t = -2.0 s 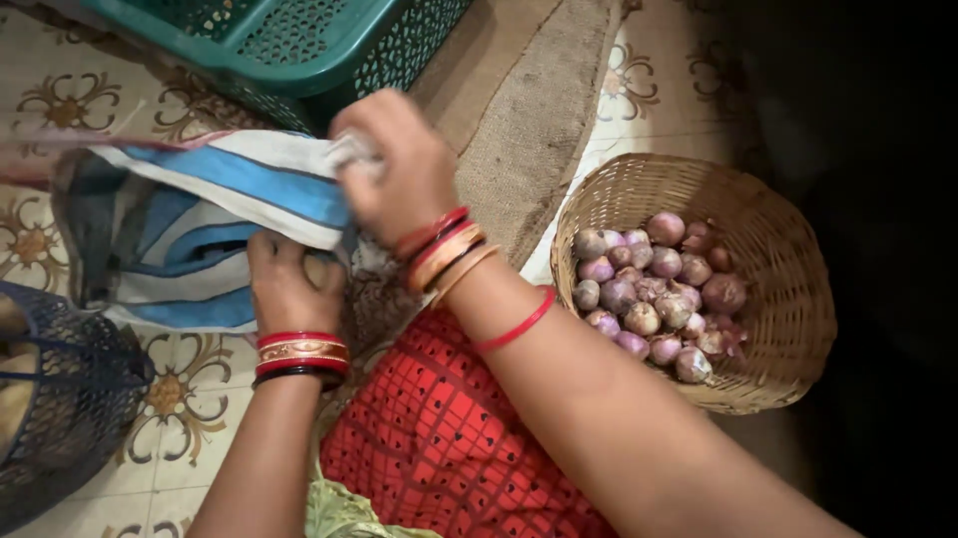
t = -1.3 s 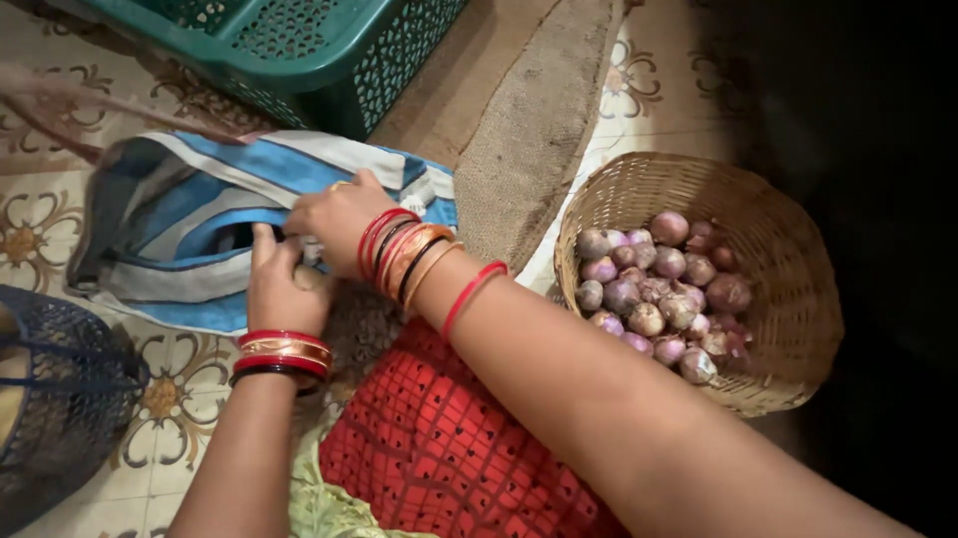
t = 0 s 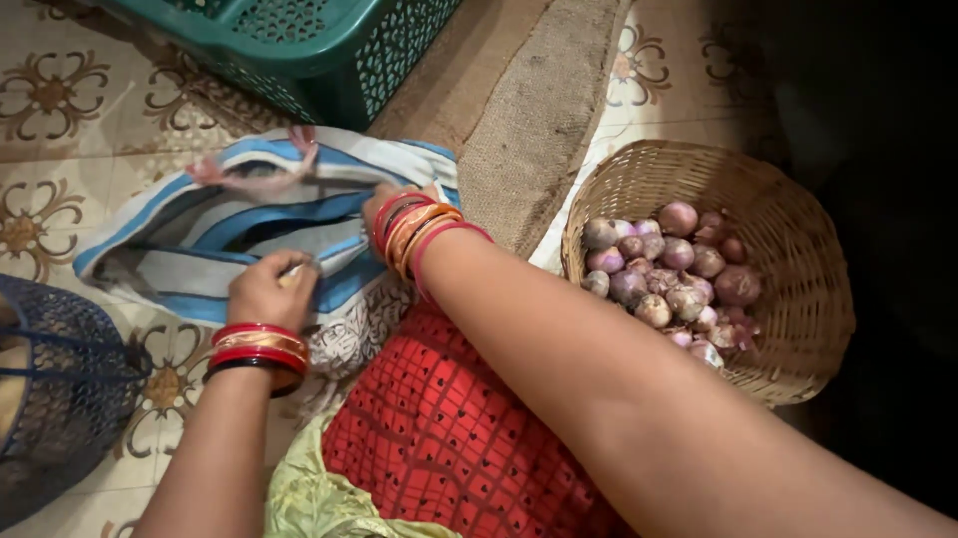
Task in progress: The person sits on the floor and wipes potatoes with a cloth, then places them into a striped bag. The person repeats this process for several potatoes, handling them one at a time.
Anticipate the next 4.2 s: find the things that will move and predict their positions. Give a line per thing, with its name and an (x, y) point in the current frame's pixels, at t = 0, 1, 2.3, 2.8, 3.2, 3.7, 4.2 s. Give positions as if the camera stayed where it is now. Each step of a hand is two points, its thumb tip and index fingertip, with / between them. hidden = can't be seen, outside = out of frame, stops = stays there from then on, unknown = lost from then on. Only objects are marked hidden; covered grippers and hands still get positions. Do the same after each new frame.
blue and white striped bag: (262, 227) (262, 238) (243, 245) (252, 222) (249, 224) (246, 224) (255, 220)
small potato: (292, 275) hidden hidden (277, 281) (270, 268) (239, 274) (268, 269)
white patterned cloth: (359, 326) (374, 328) (331, 351) (329, 355) (332, 350) (330, 349) (330, 335)
left hand: (312, 270)/(310, 264) (364, 315)/(335, 266) (284, 301)/(239, 273) (293, 308)/(253, 261) (290, 293)/(245, 255) (217, 244)/(230, 239) (270, 253)/(264, 235)
right hand: (382, 241)/(385, 231) (405, 256)/(400, 248) (365, 263)/(327, 232) (326, 273)/(243, 210) (326, 266)/(273, 203) (319, 259)/(301, 219) (338, 221)/(330, 210)

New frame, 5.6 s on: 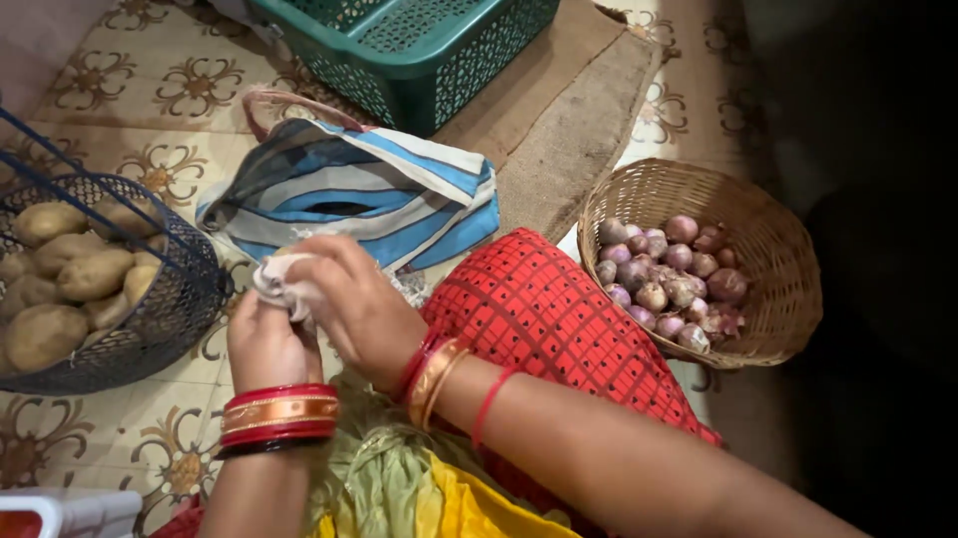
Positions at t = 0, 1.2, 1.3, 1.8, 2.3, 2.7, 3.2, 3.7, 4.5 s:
small potato: hidden hidden hidden (298, 307) (316, 294) (317, 299) (320, 292) (311, 282) hidden
white patterned cloth: (292, 282) (296, 275) (304, 272) (299, 285) (341, 279) (334, 278) (330, 269) (345, 301) (272, 299)
left hand: (279, 275)/(296, 261) (333, 301)/(305, 274) (341, 304)/(311, 276) (324, 296)/(297, 287) (332, 306)/(302, 280) (337, 306)/(307, 284) (336, 305)/(309, 277) (335, 294)/(305, 265) (278, 290)/(290, 273)
right hand: (313, 289)/(300, 262) (308, 278)/(297, 251) (315, 268)/(309, 251) (304, 295)/(297, 264) (337, 255)/(331, 254) (335, 259)/(326, 258) (336, 256)/(328, 251) (340, 248)/(326, 257) (313, 316)/(263, 283)

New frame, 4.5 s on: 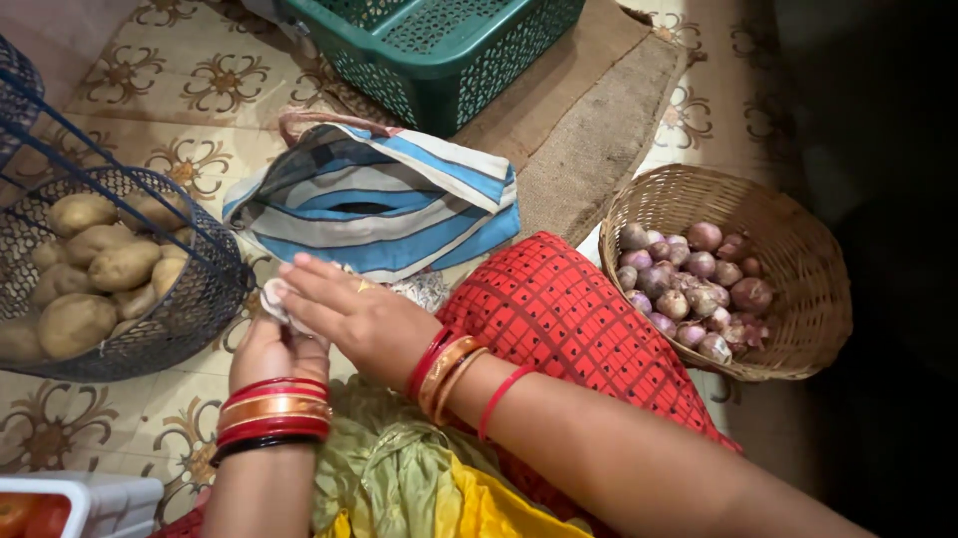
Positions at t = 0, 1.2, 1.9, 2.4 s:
white patterned cloth: (287, 302) (333, 291) (330, 298) (342, 292)
left hand: (293, 291)/(304, 273) (274, 297)/(291, 285) (280, 296)/(290, 284) (321, 296)/(278, 264)
right hand: (327, 318)/(278, 285) (328, 300)/(303, 264) (332, 280)/(307, 270) (342, 269)/(317, 277)

